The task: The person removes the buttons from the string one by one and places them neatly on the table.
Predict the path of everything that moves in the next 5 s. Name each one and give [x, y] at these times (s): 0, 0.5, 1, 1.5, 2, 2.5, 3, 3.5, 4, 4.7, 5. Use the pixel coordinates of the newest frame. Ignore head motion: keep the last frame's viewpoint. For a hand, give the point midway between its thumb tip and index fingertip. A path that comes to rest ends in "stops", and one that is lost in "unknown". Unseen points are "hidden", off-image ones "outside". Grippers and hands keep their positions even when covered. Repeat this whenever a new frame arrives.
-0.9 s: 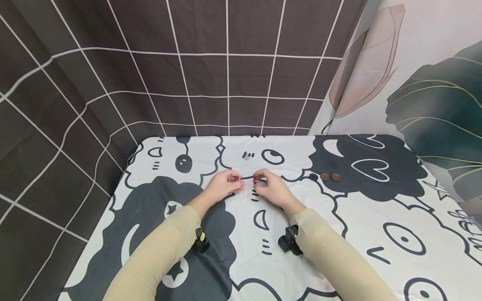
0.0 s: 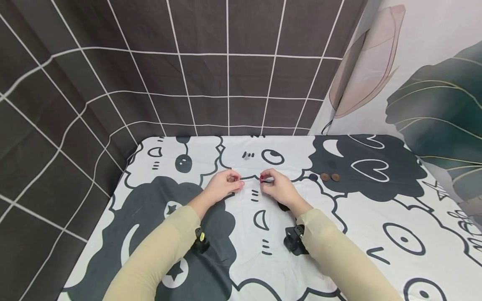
red button: [261, 179] [264, 178] [272, 177] [281, 175] [286, 176] [293, 176] [301, 176] [311, 178] [322, 179] [332, 180] [334, 181]
right hand: [265, 181] [267, 179] [274, 179] [283, 177] [288, 177] [296, 177] [305, 178] [315, 181] [326, 182] [336, 183] [338, 184]

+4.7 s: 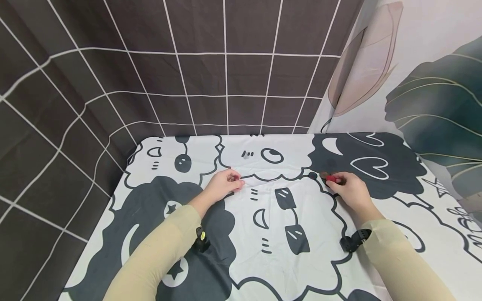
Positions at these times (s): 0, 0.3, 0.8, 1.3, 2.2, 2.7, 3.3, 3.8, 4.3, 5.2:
right hand: [336, 181] [338, 183] [340, 184] [343, 186] [342, 183] [336, 180] [327, 180] [314, 179] [306, 178] [291, 176]

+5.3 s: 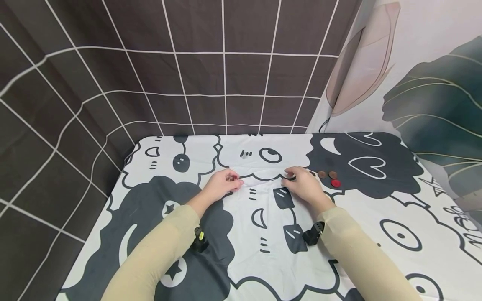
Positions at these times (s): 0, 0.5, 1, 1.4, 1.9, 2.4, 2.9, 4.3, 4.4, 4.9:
right hand: [287, 176] [280, 177] [273, 179] [268, 179] [262, 181] [256, 182] [249, 182] [242, 182] [243, 182] [249, 183]

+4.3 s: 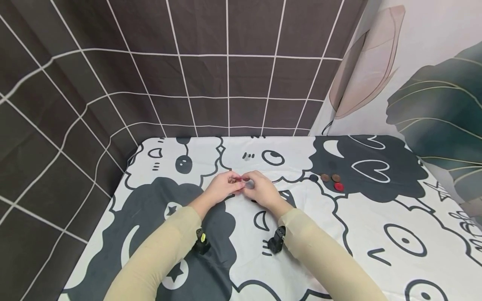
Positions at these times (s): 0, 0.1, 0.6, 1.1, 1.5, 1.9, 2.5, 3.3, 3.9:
pink button: [242, 183] [244, 183] [249, 184] [257, 184] [266, 183] [274, 182] [288, 181] [304, 180] [317, 182]
right hand: [244, 184] [246, 184] [251, 185] [259, 184] [269, 182] [277, 182] [292, 180] [309, 180] [322, 184]

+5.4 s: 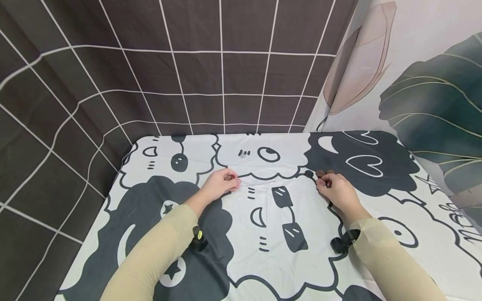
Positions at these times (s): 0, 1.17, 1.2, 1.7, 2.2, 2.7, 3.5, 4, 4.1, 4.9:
right hand: [325, 185] [309, 180] [308, 180] [297, 180] [288, 179] [282, 180] [269, 181] [262, 182] [261, 183] [257, 183]

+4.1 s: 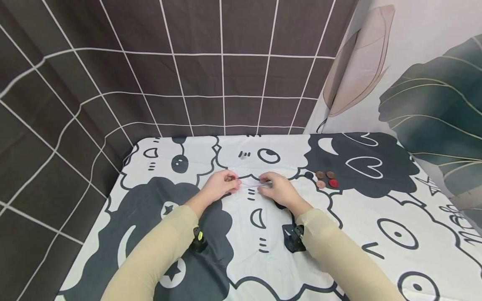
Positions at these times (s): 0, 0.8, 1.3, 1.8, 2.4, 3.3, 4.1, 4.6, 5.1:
thin string with dark red button: [232, 178] [233, 179] [235, 179] [243, 182] [247, 182] [248, 181] stops
left hand: [243, 181] [243, 181] [243, 180] [248, 180] [250, 180] [247, 178] [250, 179] [250, 182] [254, 178]
right hand: [261, 184] [257, 184] [253, 184] [250, 183] [247, 184] [251, 184] [252, 184] stops

